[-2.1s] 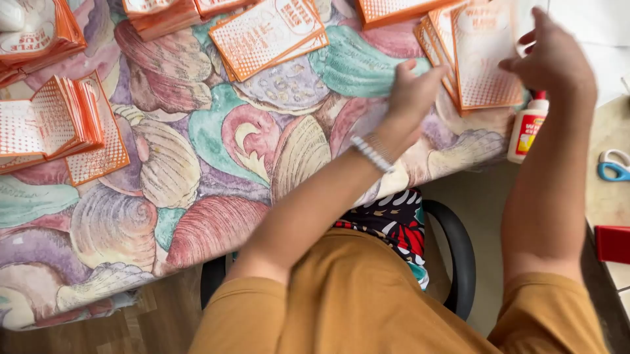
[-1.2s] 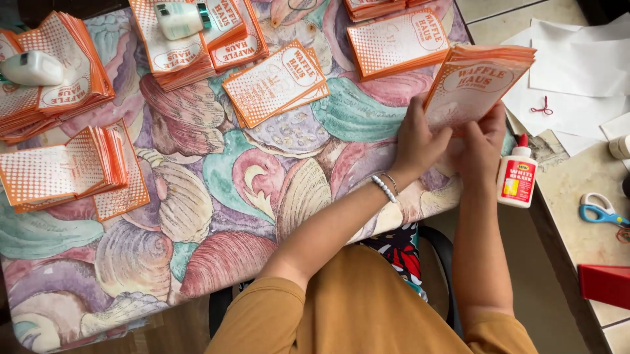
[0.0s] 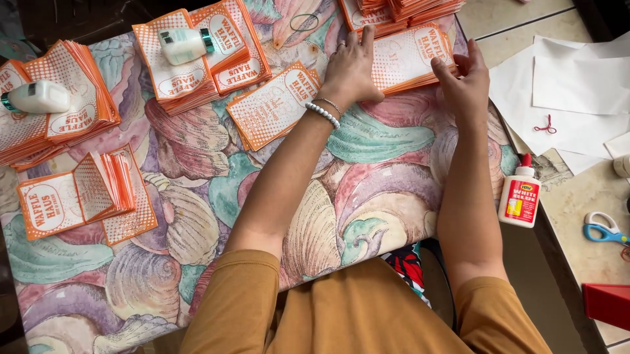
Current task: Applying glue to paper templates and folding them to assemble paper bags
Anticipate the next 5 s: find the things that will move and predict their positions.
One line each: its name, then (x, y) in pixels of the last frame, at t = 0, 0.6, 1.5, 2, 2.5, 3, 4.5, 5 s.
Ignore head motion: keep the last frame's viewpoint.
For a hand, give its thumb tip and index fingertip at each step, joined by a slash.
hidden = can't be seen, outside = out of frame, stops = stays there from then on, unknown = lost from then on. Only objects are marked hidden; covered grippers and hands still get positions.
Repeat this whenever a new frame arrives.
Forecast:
stack of orange and white paper bags: (408, 58) (412, 57) (404, 58) (404, 58) (405, 60) (396, 65) (407, 59) (399, 63)
left hand: (378, 100)/(370, 26) (378, 99)/(374, 34) (368, 98)/(373, 33) (367, 103)/(376, 31) (366, 103)/(379, 33) (367, 104)/(379, 27) (373, 30)/(343, 46) (368, 34)/(329, 44)
right hand: (434, 59)/(474, 41) (418, 94)/(466, 31) (431, 80)/(464, 35) (430, 78)/(459, 34) (430, 86)/(430, 19) (405, 103)/(376, 33) (449, 22)/(462, 21) (476, 16)/(456, 31)

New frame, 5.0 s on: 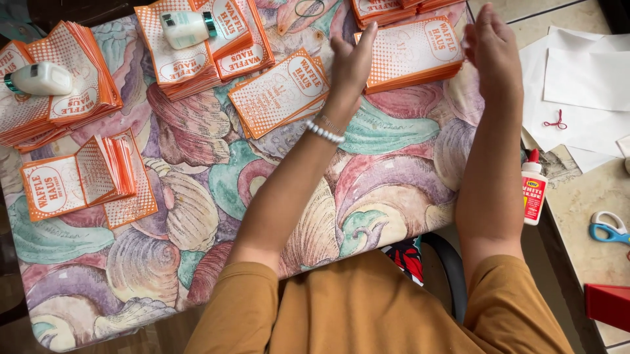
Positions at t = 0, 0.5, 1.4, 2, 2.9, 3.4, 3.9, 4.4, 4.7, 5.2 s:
white glue bottle with red nozzle: (532, 194) (503, 200) (525, 193) stops
Waffle Haus paper bag template: (279, 92) (273, 98) (276, 136) (278, 212) (216, 218) (204, 212) (189, 218) stops
Waffle Haus paper bag template: hidden hidden hidden hidden (310, 183) (271, 197) (235, 207) stops
Waffle Haus paper bag template: hidden hidden hidden hidden hidden (313, 156) (310, 177) (306, 180) (293, 184) (291, 180)
Waffle Haus paper bag template: hidden hidden hidden hidden hidden (330, 162) (328, 161) (344, 167) (344, 167) (365, 158)
Waffle Haus paper bag template: hidden hidden hidden hidden hidden (353, 168) (349, 159) (347, 159) stops
left hand: (375, 23)/(334, 33) (271, 144)/(252, 76) (280, 154)/(266, 140) (266, 208)/(261, 204) (215, 219)/(182, 196) (215, 236)/(226, 205) (253, 238)/(270, 213) (236, 243)/(246, 221) (232, 244)/(241, 223) (301, 230)/(312, 209)
right hand: (488, 6)/(467, 22) (514, 184)/(543, 173) (323, 184)/(364, 140) (299, 206)/(304, 190) (356, 161)/(387, 123) (290, 209)/(299, 183) (330, 198)/(323, 176) (320, 203)/(318, 185) (313, 202)/(311, 183) (375, 189)/(386, 162)

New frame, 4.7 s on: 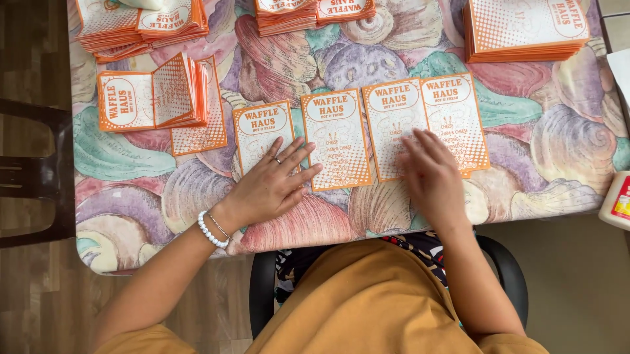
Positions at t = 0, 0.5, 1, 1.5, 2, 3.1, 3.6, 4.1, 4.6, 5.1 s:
Waffle Haus paper bag template: (397, 130) (398, 123) (386, 119) (381, 118) (381, 118) (384, 125) stops
Waffle Haus paper bag template: (455, 122) (474, 119) (436, 126) (430, 128) (446, 122) stops
Waffle Haus paper bag template: (455, 114) (452, 114) (452, 114) (468, 119) (525, 111) (534, 118) (533, 115) (538, 113) (517, 151) (532, 157)
left hand: (305, 190)/(321, 168) (385, 187)/(398, 167) (415, 184)/(431, 162) (400, 183)/(424, 158) (435, 173)/(439, 150) (426, 207)/(420, 161) (516, 288)/(518, 294) outside (463, 201)/(491, 172) (461, 201)/(479, 185)
right hand: (403, 159)/(403, 139) (469, 159)/(488, 131) (462, 158)/(471, 130) (480, 111)/(484, 93) (512, 128)/(514, 106) (536, 154)/(563, 157) (546, 145)/(579, 138) (544, 151)/(565, 143) (541, 200)/(551, 165) (546, 192)/(563, 170)

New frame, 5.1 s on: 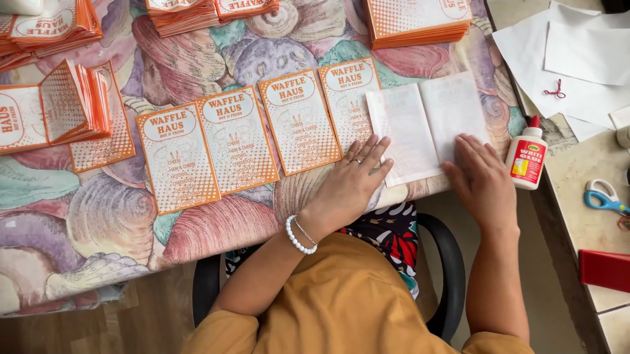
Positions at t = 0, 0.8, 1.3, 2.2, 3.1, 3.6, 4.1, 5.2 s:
white glue bottle with red nozzle: (527, 158) (545, 158) (576, 228) (446, 182) (479, 175) (491, 174) (484, 181) (473, 182)
left hand: (375, 180)/(390, 163) (381, 201)/(389, 172) stops
right hand: (449, 161)/(460, 138) (534, 167)/(554, 150) (516, 212)/(591, 225) (424, 173)/(453, 165) (466, 161)/(490, 170) (480, 160)/(508, 167) (470, 165)/(502, 171) (461, 166)/(487, 174)

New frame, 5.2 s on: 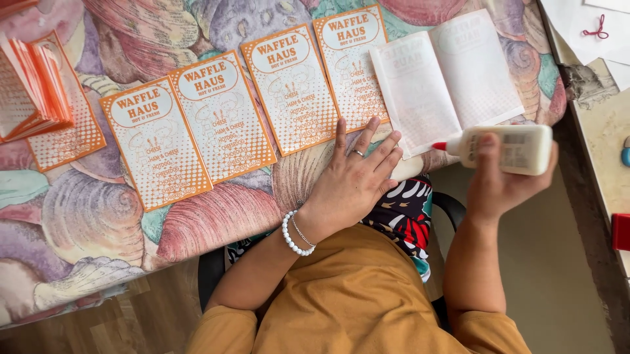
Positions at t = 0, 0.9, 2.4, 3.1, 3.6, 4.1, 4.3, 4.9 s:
white glue bottle with red nozzle: (502, 149) (599, 176) (518, 135) (489, 129) (506, 126) (547, 121) (519, 127) (552, 123)
Waffle Haus paper bag template: (447, 83) (476, 74) (474, 58) (463, 54) stops
left hand: (397, 183)/(402, 150) (439, 65)/(474, 65) (426, 118)/(438, 86) (422, 124)/(434, 85) stops
right hand: (490, 133)/(521, 141) (588, 163)/(600, 159) (494, 120)/(522, 116) (473, 119)/(499, 115) (490, 118)/(515, 120) (539, 112)/(568, 122) (502, 117)/(525, 128) (536, 116)/(580, 119)

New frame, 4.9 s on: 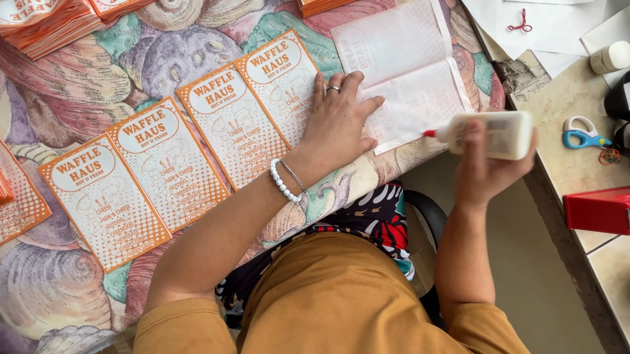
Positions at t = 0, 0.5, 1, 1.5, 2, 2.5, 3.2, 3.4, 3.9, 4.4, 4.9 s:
white glue bottle with red nozzle: (487, 135) (520, 128) (537, 122) (587, 139) (517, 133) (512, 115) (506, 114) stops
Waffle Haus paper bag template: (402, 73) (404, 74) (404, 74) (408, 74) (410, 79) (434, 102) (435, 125) (495, 153) (407, 218) (392, 213) (368, 233)
left hand: (375, 145)/(382, 100) (374, 146)/(381, 101) (389, 120)/(375, 103) (372, 72)/(379, 42) (375, 84)/(374, 34) (447, 126)/(435, 42) (421, 99)/(439, 96) (470, 149)/(460, 151) (384, 194)/(379, 184) (357, 196)/(356, 190) (357, 238)/(362, 237)
right hand: (476, 125)/(517, 123) (513, 116)/(563, 118) (533, 109)/(568, 112) (612, 145)/(581, 132) (520, 141)/(539, 138) (517, 141)/(545, 127) (492, 184)/(526, 169) (524, 196)/(606, 147) (444, 186)/(560, 152) (437, 187)/(526, 136) (376, 238)/(377, 225)

